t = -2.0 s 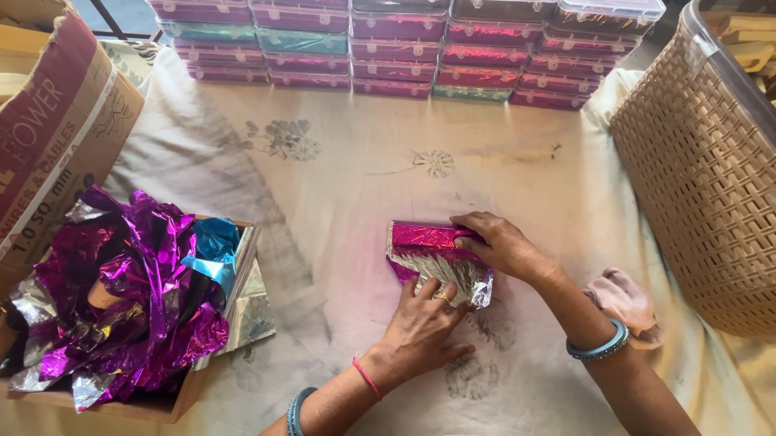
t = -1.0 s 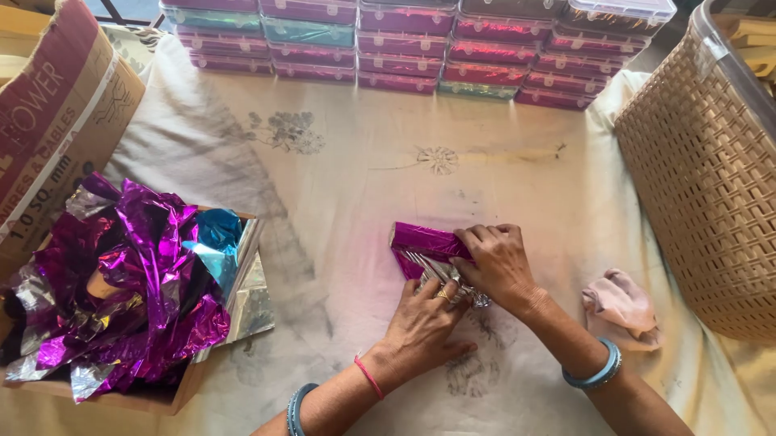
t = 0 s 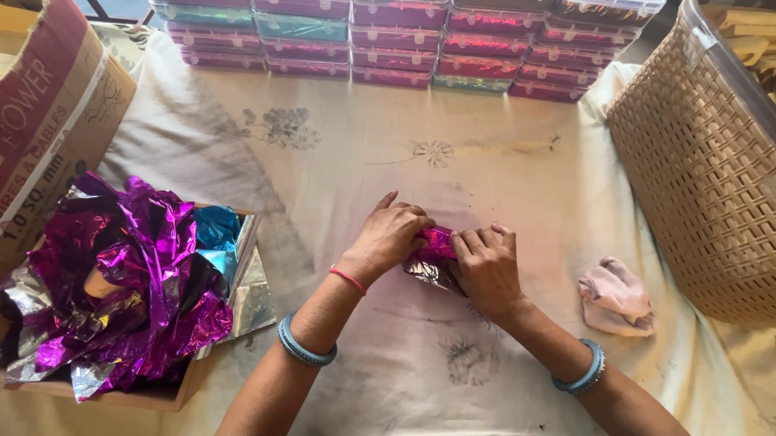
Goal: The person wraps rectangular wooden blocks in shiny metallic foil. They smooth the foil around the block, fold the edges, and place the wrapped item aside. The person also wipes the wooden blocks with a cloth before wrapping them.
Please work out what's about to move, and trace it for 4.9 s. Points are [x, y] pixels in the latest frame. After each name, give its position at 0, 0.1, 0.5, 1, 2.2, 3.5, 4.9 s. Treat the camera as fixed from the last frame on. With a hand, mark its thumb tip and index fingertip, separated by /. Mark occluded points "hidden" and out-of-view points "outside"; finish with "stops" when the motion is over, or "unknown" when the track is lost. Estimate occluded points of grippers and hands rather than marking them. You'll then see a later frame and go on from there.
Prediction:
magenta foil-wrapped block: [441, 248] [442, 249] [449, 251] [443, 255] [431, 260] [568, 188] [568, 188]
left hand: [421, 243]/[431, 226] [419, 243]/[429, 228] [419, 248]/[427, 233] [434, 251]/[430, 212] [404, 268]/[403, 219] [456, 270]/[459, 244] [434, 284]/[446, 255]
right hand: [452, 255]/[455, 232] [452, 262]/[457, 237] [466, 246]/[466, 233] [458, 262]/[461, 239] [454, 285]/[461, 252] outside outside

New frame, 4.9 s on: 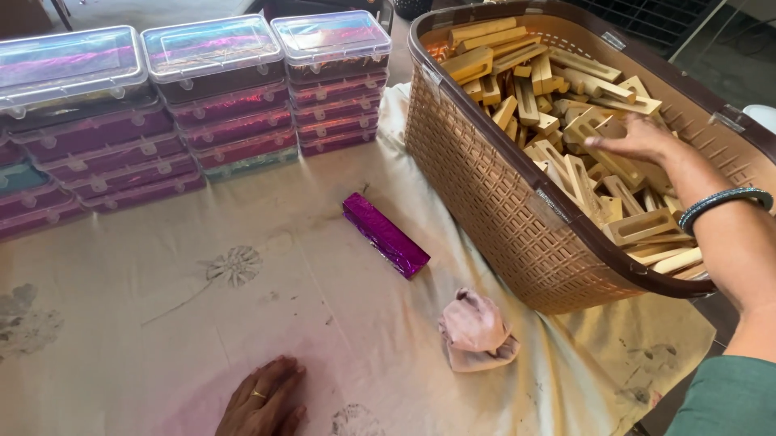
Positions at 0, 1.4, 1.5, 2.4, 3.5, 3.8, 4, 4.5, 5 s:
slotted wooden block: hidden [610, 170] [620, 167] hidden [395, 328] [347, 286] [250, 325] [192, 366] [192, 387]
slotted wooden block: hidden [570, 150] [580, 146] [290, 386] [285, 404] [285, 404] [287, 395] [484, 219] [558, 157]
left hand: [299, 407]/[298, 367] [298, 406]/[300, 371] [297, 407]/[299, 372] [287, 416]/[256, 354] [386, 347]/[393, 306] [339, 306]/[334, 306] [242, 327]/[257, 337] [224, 378]/[216, 376] [170, 377]/[203, 376]
right hand: [585, 136]/[637, 109] [577, 136]/[564, 110] [587, 137]/[570, 107] [305, 340]/[272, 309] [451, 345]/[464, 309] [446, 359]/[455, 325] [350, 380]/[331, 349] [540, 258]/[535, 238] [615, 201]/[619, 172]

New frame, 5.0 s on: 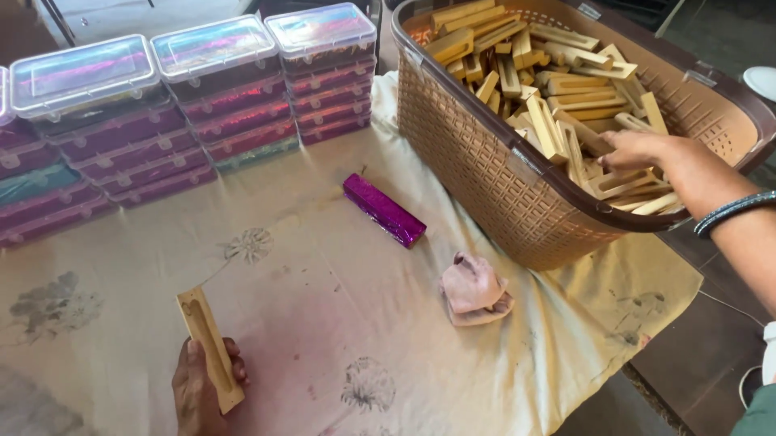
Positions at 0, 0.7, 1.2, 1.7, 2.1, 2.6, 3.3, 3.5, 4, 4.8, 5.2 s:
pale pink cloth: [475, 291] [475, 291] [475, 291] [471, 274] [412, 289] [235, 349] [247, 352] [248, 323] [227, 404] [260, 410] [188, 383]
slotted wooden block: [211, 349] [223, 343] [220, 341] [224, 337] [230, 336] [226, 336] [239, 337] [237, 344] [238, 336] [215, 338] [225, 326]
slotted wooden block: [587, 134] [589, 152] [589, 77] [352, 287] stops
left hand: [191, 339]/[220, 340] [209, 329]/[232, 331] [194, 328]/[231, 326] [199, 326]/[230, 326] [205, 325]/[234, 322] [204, 327]/[226, 305] [220, 325]/[244, 303] [222, 329]/[246, 305] [189, 337]/[231, 301] [191, 329]/[220, 323] [175, 341]/[234, 311]
right hand: [599, 164]/[602, 138] [588, 176]/[590, 152] [553, 192]/[549, 180] [436, 293]/[440, 257] [399, 298]/[393, 268] [229, 371]/[219, 343] [236, 384]/[236, 388] [240, 324]/[234, 320] [235, 430]/[208, 430] [258, 416]/[240, 420] [180, 401]/[162, 383]

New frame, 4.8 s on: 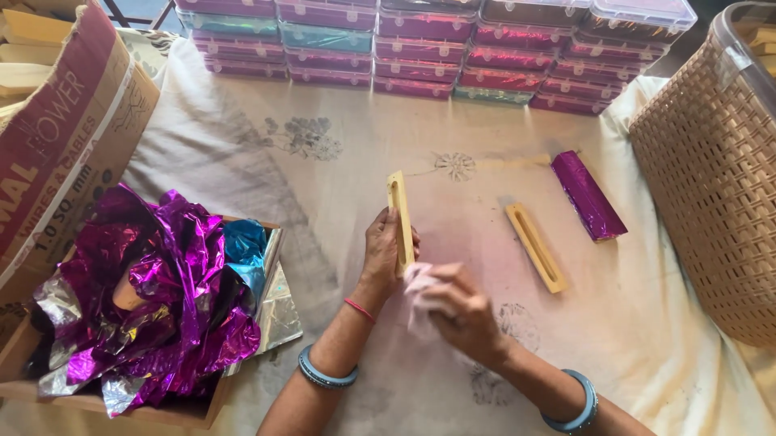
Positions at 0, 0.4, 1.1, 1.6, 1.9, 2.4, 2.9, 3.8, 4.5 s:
pale pink cloth: [426, 294] [409, 238] [407, 276] [432, 182] [445, 176] [407, 265] [430, 183] [414, 242] [462, 190]
slotted wooden block: [401, 225] [420, 219] [393, 211] [422, 229] [424, 227] [395, 208] [418, 225] [411, 218] [434, 240]
left hand: [393, 208]/[408, 216] [384, 209]/[429, 212] [380, 201]/[409, 191] [393, 212]/[429, 222] [407, 210]/[430, 234] [381, 203]/[403, 208] [398, 209]/[429, 235] [398, 208]/[404, 190] [432, 225]/[438, 202]
right hand: [424, 297]/[419, 289] [399, 247]/[396, 226] [408, 285]/[401, 276] [416, 201]/[415, 177] [440, 166]/[442, 155] [410, 282]/[397, 261] [412, 208]/[414, 182] [411, 258]/[403, 243] [455, 194]/[460, 181]

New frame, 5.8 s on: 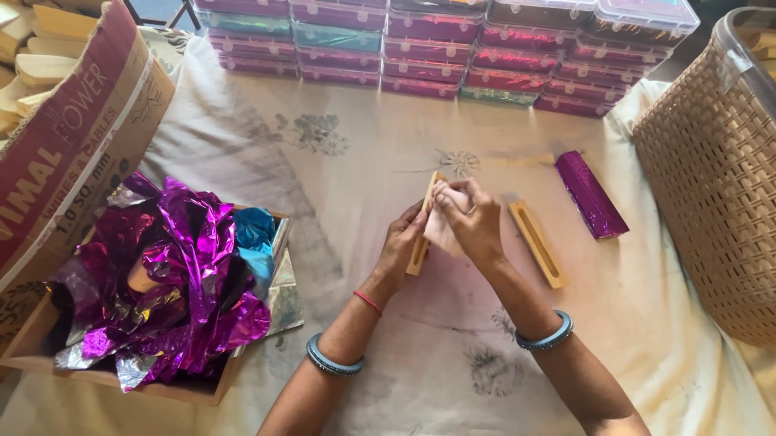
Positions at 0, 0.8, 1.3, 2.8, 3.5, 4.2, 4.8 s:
pale pink cloth: [449, 218] [431, 303] [444, 217] [429, 246] [434, 259] [429, 221] [423, 243]
slotted wooden block: [426, 224] [408, 213] [426, 217] [424, 219] [426, 219] [414, 216] [403, 221]
left hand: [424, 211]/[434, 199] [399, 201]/[414, 193] [424, 207]/[432, 187] [417, 206]/[428, 187] [400, 196]/[429, 184] [405, 202]/[418, 195] [396, 199]/[411, 192]
right hand: [440, 196]/[446, 187] [429, 299]/[416, 290] [431, 211]/[450, 191] [428, 261]/[420, 246] [426, 266]/[421, 264] [426, 226]/[440, 203] [415, 273]/[423, 260]

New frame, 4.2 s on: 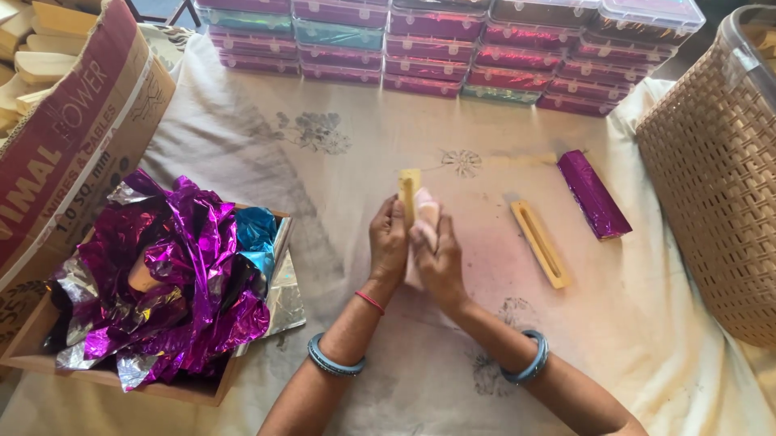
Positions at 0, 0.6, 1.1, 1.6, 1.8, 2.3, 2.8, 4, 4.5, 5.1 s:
pale pink cloth: [424, 220] [419, 243] [419, 191] [548, 240] [530, 254] [487, 240] [453, 246] [508, 235] [469, 234] [486, 208]
slotted wooden block: [410, 216] [399, 220] [424, 242] [381, 219] stops
slotted wooden block: [540, 243] [540, 243] [540, 243] [540, 243] [531, 245] [460, 243] [481, 239] [470, 228] [465, 231] [480, 233]
left hand: [401, 202]/[414, 195] [392, 199]/[407, 191] [430, 213]/[444, 212] [399, 218]/[392, 186] [442, 229]/[433, 201] [430, 226]/[443, 230] [454, 257]/[451, 238] [438, 228]/[443, 235] [443, 236]/[445, 237] [449, 243]/[461, 232]
right hand: [421, 226]/[436, 202] [410, 273]/[418, 260] [441, 209]/[438, 188] [552, 223]/[567, 218] [522, 257]/[534, 229] [503, 236]/[496, 208] [462, 267]/[453, 243] [518, 239]/[512, 213] [461, 252]/[454, 220] [482, 224]/[477, 210]

